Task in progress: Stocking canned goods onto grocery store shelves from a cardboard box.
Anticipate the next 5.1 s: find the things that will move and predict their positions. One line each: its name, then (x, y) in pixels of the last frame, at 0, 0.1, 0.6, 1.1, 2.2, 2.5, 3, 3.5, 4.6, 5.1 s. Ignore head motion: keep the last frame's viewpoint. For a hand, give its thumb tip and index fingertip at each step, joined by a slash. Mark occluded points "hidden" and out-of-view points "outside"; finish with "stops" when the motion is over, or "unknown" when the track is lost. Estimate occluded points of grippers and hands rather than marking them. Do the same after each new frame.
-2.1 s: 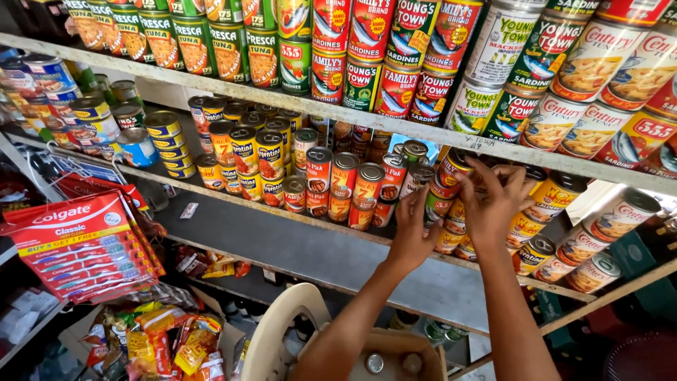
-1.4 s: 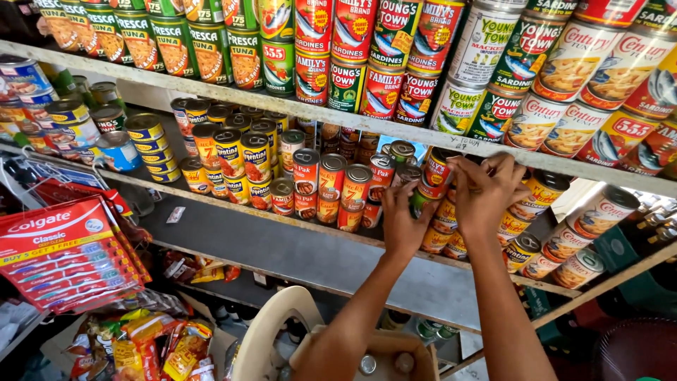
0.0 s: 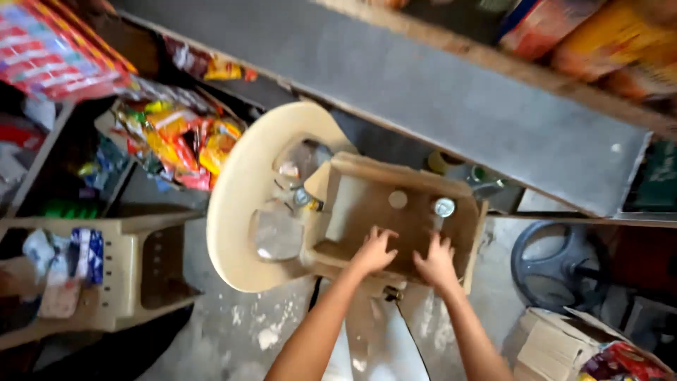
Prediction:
red Family's sardines can: (443, 208) (443, 208) (455, 200) (412, 227) (434, 68) (437, 68) (432, 62) (436, 62) (474, 28) (474, 28)
left hand: (396, 252)/(395, 234) (398, 250)/(394, 229) (402, 248)/(398, 230) (416, 255)/(413, 216) (439, 89)/(435, 23) (437, 91)/(422, 20) (438, 87)/(419, 27) (443, 88)/(423, 26) (430, 97)/(417, 38) (411, 200)/(412, 163)
right hand: (415, 254)/(428, 229) (427, 248)/(438, 221) (443, 214)/(441, 195) (420, 236)/(425, 213) (421, 134)/(465, 79) (423, 141)/(461, 85) (415, 145)/(463, 81) (409, 148)/(461, 83) (410, 149)/(466, 81) (409, 212)/(410, 173)

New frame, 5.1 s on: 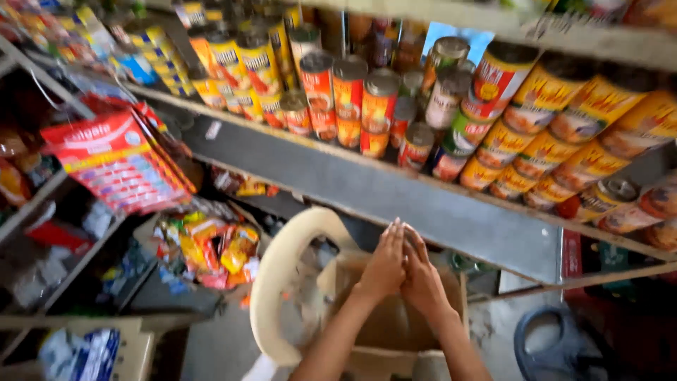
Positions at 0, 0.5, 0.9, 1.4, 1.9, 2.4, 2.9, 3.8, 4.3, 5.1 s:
red Family's sardines can: (395, 286) (395, 286) (406, 282) (391, 300) (402, 265) (416, 173) (425, 134) (421, 141) (405, 177) (405, 177)
left hand: (404, 259)/(401, 229) (407, 316)/(405, 303) (394, 299)/(395, 293) (368, 301)/(369, 302) (404, 292)/(393, 254) (419, 207)/(399, 163) (415, 220)/(402, 168) (411, 221)/(402, 169) (408, 88)/outside (400, 87)/(393, 7)
right hand: (403, 267)/(400, 235) (416, 321)/(412, 309) (410, 298)/(405, 265) (400, 286)/(402, 283) (397, 280)/(407, 251) (417, 200)/(426, 189) (422, 146)/(432, 135) (422, 148)/(435, 131) outside outside

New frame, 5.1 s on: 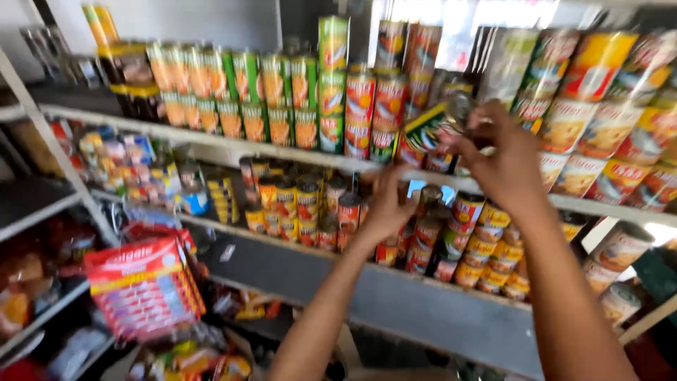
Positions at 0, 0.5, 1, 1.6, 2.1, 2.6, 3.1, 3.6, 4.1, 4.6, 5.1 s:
green Young's Town sardines can: (434, 125) (413, 380) outside outside outside stops
orange and red 7 can: (397, 230) (397, 230) (397, 230) (397, 230) (397, 230) (397, 230) (397, 230) (393, 241) (391, 263) outside outside
left hand: (412, 201)/(407, 167) (398, 378)/(404, 368) outside outside outside outside/(387, 359) (391, 285)/(390, 261) (383, 288)/(386, 278) (368, 277)/(384, 281) outside outside
right hand: (455, 141)/(474, 125) outside/(435, 377) outside outside outside outside/(395, 357) (404, 277)/(404, 260) (399, 247)/(405, 230) (401, 274)/(404, 264) outside outside

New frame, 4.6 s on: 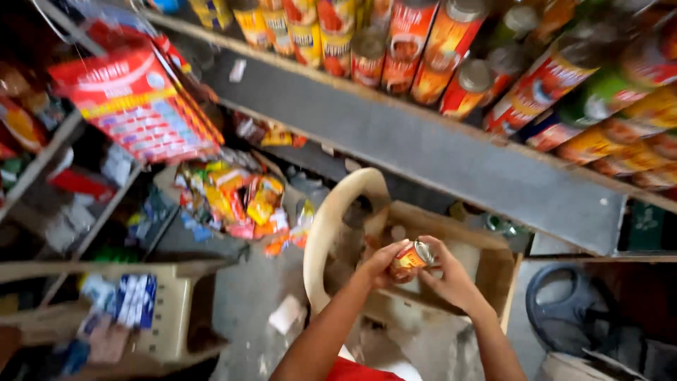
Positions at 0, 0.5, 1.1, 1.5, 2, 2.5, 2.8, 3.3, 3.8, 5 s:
orange and red 7 can: (410, 259) (419, 261) (398, 240) (394, 254) stops
orange and red 7 can: (456, 26) (456, 26) (456, 26) (456, 26) (456, 26) (456, 26) (469, 60) (423, 188) (423, 282) (390, 273)
left hand: (406, 240)/(420, 254) (402, 262)/(399, 255) (398, 259)/(392, 247) (399, 263)/(395, 244) (400, 223)/(407, 214) (419, 140)/(427, 125) (415, 134)/(423, 117) (405, 177)/(423, 179) (412, 274)/(411, 267) (391, 269)/(388, 256)
right hand: (420, 271)/(424, 238) (418, 264)/(425, 260) (400, 237)/(404, 224) (404, 249)/(410, 234) (422, 232)/(419, 221) (463, 94)/(506, 48) (457, 70)/(510, 13) (431, 201)/(461, 184) (426, 287)/(426, 274) (404, 265)/(414, 252)

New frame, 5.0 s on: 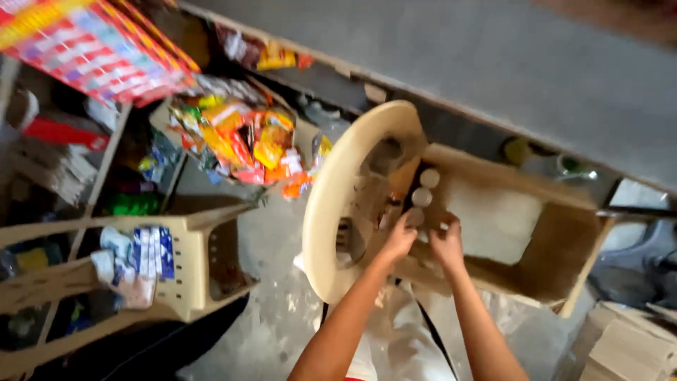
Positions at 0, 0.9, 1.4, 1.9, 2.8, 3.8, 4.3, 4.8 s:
red Uni-Pak can: hidden hidden hidden (474, 298) (416, 263) hidden hidden hidden
left hand: (415, 229)/(412, 212) outside (419, 56)/(450, 39) (450, 263)/(458, 251) (426, 297)/(414, 267) (405, 281)/(402, 270) (505, 251)/(533, 219) (539, 222)/(627, 135)

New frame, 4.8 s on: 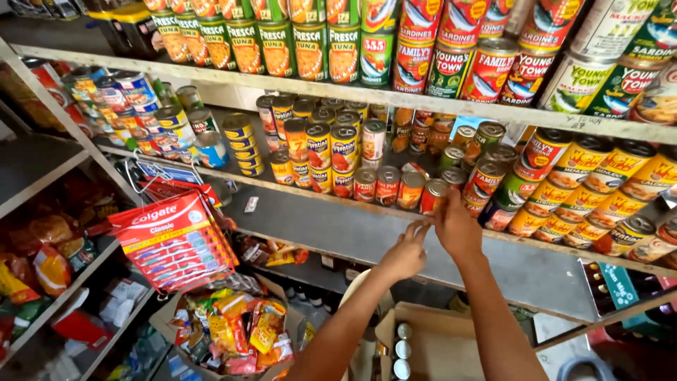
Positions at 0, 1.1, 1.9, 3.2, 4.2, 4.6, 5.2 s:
orange and red 7 can: (433, 198) (441, 372) (421, 380) hidden outside stops
orange and red 7 can: (409, 190) (409, 190) hidden (413, 193) (436, 239) (444, 310) (455, 353)
left hand: (421, 253)/(429, 221) (426, 374)/(418, 360) outside (415, 247)/(416, 217) (411, 235)/(428, 239) (431, 289)/(435, 322) (426, 376)/(415, 358)
right hand: (437, 206)/(450, 192) (447, 366)/(449, 362) (426, 373)/(424, 370) (419, 219)/(425, 186) (449, 241)/(458, 236) (451, 310)/(443, 287) (449, 352)/(455, 342)

